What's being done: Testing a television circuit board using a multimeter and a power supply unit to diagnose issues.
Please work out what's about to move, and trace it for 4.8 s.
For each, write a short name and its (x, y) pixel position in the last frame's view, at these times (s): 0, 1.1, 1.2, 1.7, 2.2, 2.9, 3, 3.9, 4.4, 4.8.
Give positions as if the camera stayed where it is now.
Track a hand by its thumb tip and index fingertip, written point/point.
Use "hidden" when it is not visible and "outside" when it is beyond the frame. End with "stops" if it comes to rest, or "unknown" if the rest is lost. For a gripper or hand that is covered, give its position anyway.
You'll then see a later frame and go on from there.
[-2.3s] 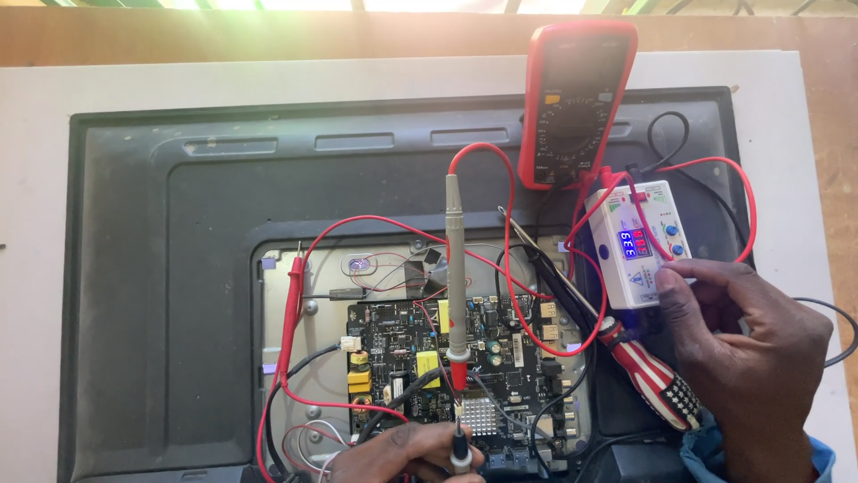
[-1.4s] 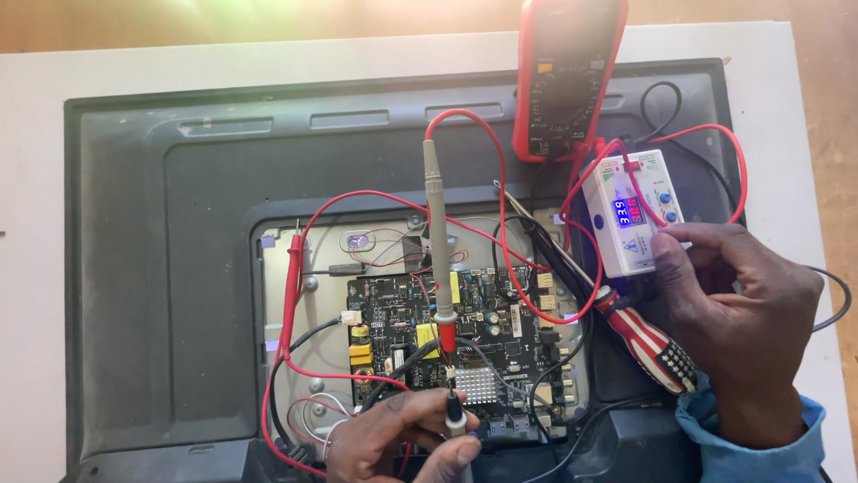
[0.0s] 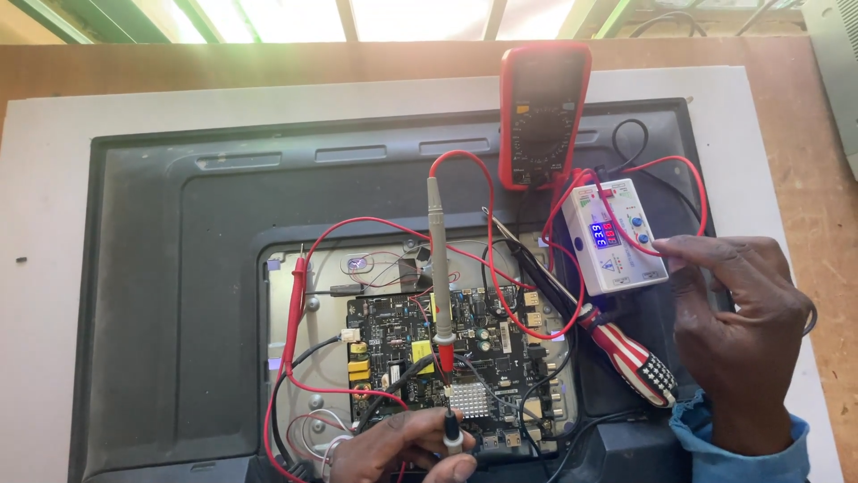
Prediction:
white power supply tester box: (615, 236) (612, 236) (611, 235) (611, 239) (611, 239) (610, 238) (610, 238) (606, 237) (733, 219) (743, 236)
right hand: (680, 256)/(663, 244) (653, 301)/(648, 268) (650, 301)/(647, 267) (642, 300)/(645, 265) (638, 298)/(638, 257) (636, 294)/(632, 263) (634, 294)/(632, 264) (575, 276)/(644, 240) (702, 235)/(774, 220) (735, 259)/(774, 246)

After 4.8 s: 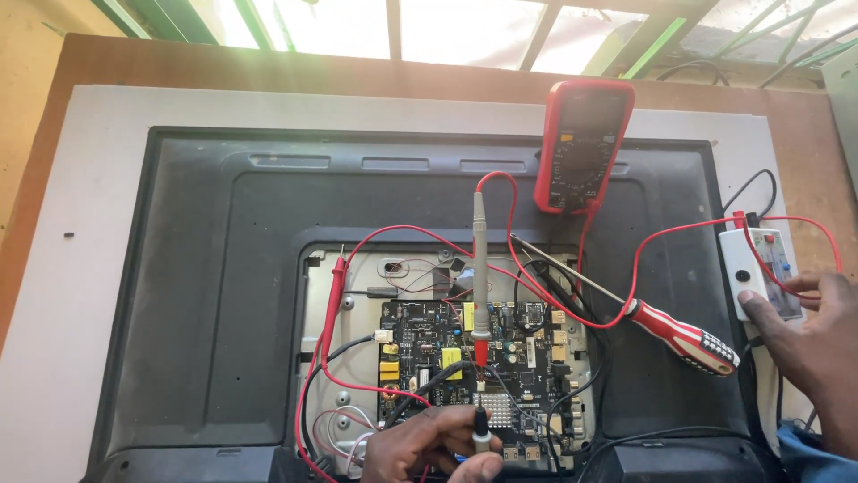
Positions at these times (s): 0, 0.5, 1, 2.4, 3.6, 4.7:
screwdriver with flag-pattern handle: (634, 310) (659, 324) hidden (574, 448) (609, 442) (787, 330)
grey test probe with red tip: (480, 280) (480, 280) (480, 280) (452, 309) (461, 342) (744, 318)
grey test probe with black tip: (483, 440) (479, 439) (502, 444) (522, 449) (551, 440) (754, 329)
left hand: (498, 456)/(495, 419) (497, 452)/(491, 417) (523, 464)/(513, 425) (468, 345)/(463, 366) (478, 383)/(485, 378) (490, 326)/(503, 331)
right hand: (752, 295)/(789, 285) (670, 355)/(664, 317) (739, 454)/(740, 468) (515, 468)/(526, 457) (547, 454)/(551, 449) (719, 320)/(736, 325)

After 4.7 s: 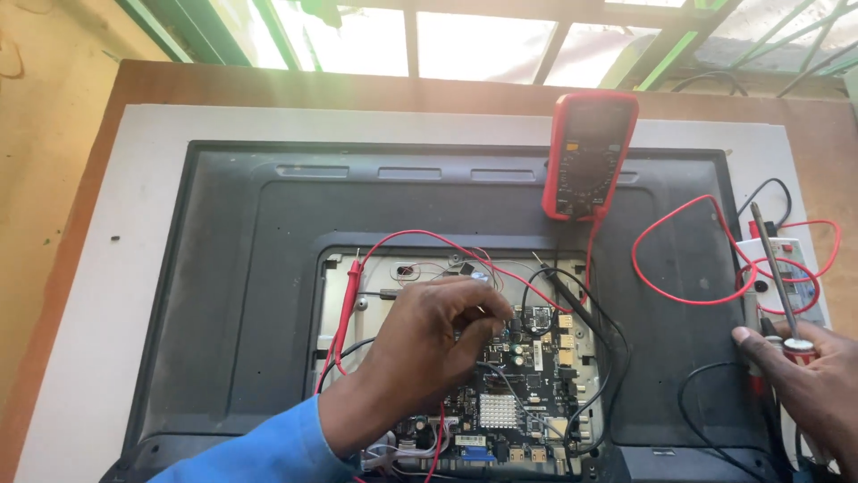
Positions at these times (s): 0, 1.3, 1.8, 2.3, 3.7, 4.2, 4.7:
screwdriver with flag-pattern handle: (794, 333) (776, 339) stops
black multimeter probe: (563, 288) (563, 288) (563, 288) (566, 277) (659, 305) (616, 322) (621, 378)
left hand: (492, 323)/(504, 327) (514, 290)/(523, 287) (522, 298)/(524, 295) (517, 297)/(534, 299) (508, 306)/(515, 270) (526, 363)/(520, 332) (436, 439)/(440, 409)
right hand: (734, 328)/(753, 334) (692, 314)/(700, 294) (540, 335)/(560, 324) (564, 319)/(571, 313) (655, 327)/(653, 286) (623, 350)/(601, 301) (631, 385)/(596, 372)

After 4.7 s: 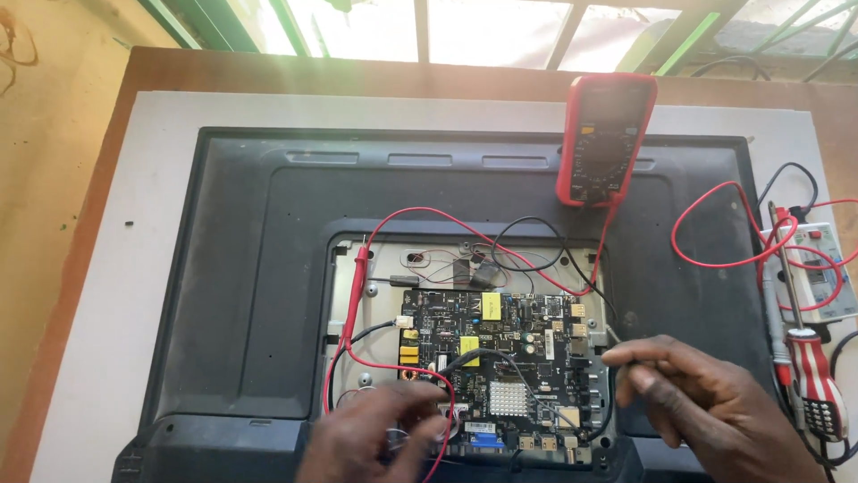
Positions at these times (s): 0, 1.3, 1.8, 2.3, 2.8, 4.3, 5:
red multimeter probe: (355, 293) (474, 457) (509, 446) (481, 437) (474, 425) (462, 457) (401, 379)
black multimeter probe: (633, 368) hidden hidden hidden (579, 431) (583, 434) (484, 361)
left hand: (444, 424)/(448, 395) (384, 446)/(383, 449) outside (482, 479)/(483, 463) (485, 458)/(483, 434) outside/(461, 467) (395, 379)/(404, 364)

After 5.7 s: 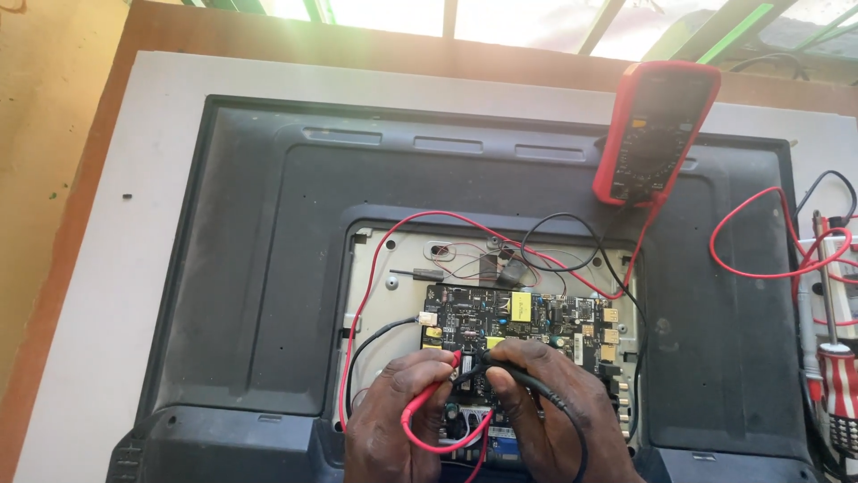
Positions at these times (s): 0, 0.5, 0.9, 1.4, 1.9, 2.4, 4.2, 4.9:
red multimeter probe: (437, 380) (437, 381) (439, 402) (559, 469) (554, 460) hidden (713, 395) (694, 345)
black multimeter probe: (523, 376) (521, 383) (605, 370) (695, 430) (690, 433) (553, 480) hidden hidden
left hand: (443, 386)/(450, 369) (442, 384)/(450, 369) (452, 401)/(453, 390) outside outside outside/(551, 481) (527, 469)/(542, 470) (531, 465)/(549, 455)
right hand: (499, 375)/(492, 353) (494, 379)/(488, 357) (579, 366)/(554, 338) (678, 418)/(671, 391) (663, 422)/(655, 394) outside/(553, 459) (679, 378)/(680, 352) (655, 343)/(637, 324)

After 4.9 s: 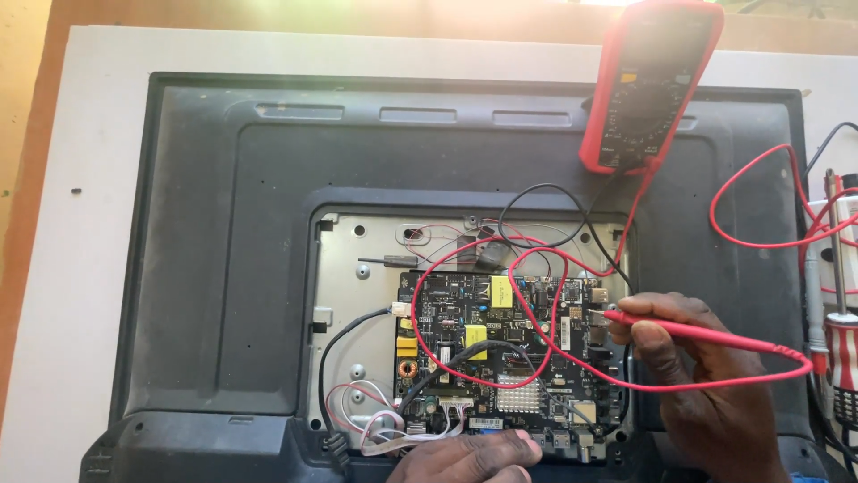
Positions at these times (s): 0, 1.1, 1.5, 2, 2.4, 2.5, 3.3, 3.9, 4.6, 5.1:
red multimeter probe: (690, 331) (657, 335) (655, 335) (655, 336) (657, 361) (635, 369) (603, 361) (600, 365) (604, 363) (609, 365)
left hand: (510, 470)/(532, 455) (527, 477)/(540, 452) outside/(542, 458) (527, 482)/(544, 457) (530, 472)/(547, 459) (532, 475)/(546, 460) (516, 476)/(540, 459) (523, 475)/(543, 462) (519, 461)/(528, 459) (551, 397)/(542, 373)
right hand: (647, 330)/(629, 308) (618, 333)/(600, 318) (614, 332)/(598, 318) (612, 333)/(598, 318) (604, 348)/(609, 324) (592, 356)/(597, 331) (572, 353)/(560, 324) (567, 356)/(557, 327) (574, 356)/(561, 326) (586, 364)/(568, 329)

